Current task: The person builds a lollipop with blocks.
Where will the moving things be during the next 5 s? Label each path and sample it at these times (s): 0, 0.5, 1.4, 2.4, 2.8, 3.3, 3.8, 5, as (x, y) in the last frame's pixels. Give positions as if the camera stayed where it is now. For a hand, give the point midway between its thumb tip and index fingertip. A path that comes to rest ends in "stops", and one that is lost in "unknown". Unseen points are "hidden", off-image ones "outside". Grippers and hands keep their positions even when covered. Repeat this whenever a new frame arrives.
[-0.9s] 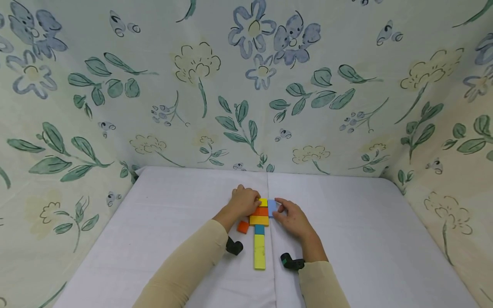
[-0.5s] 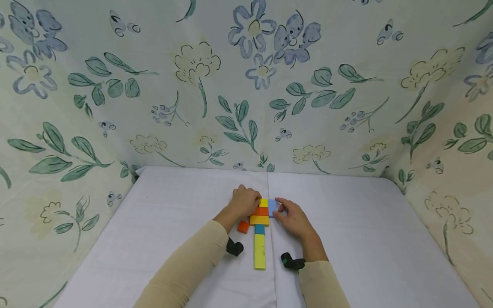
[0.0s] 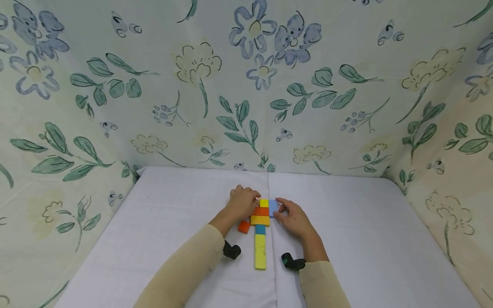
small orange square block: (244, 227) (244, 227) (243, 227) (250, 218) (255, 205) stops
left hand: (263, 201) (250, 210) (245, 230) (251, 219) (258, 207) (258, 204) (258, 203) (242, 191)

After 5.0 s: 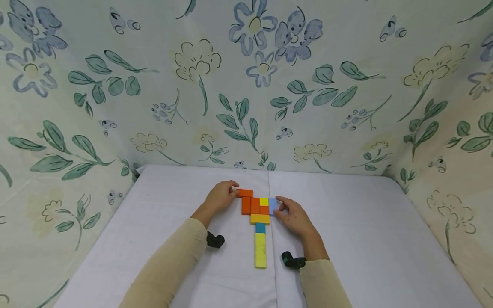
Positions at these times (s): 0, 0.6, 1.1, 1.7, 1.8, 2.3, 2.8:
orange rectangular block: (244, 192) (245, 192) (245, 190) (261, 193) stops
left hand: (242, 190) (242, 193) (244, 191) (260, 191) (260, 191) (258, 193) (254, 192)

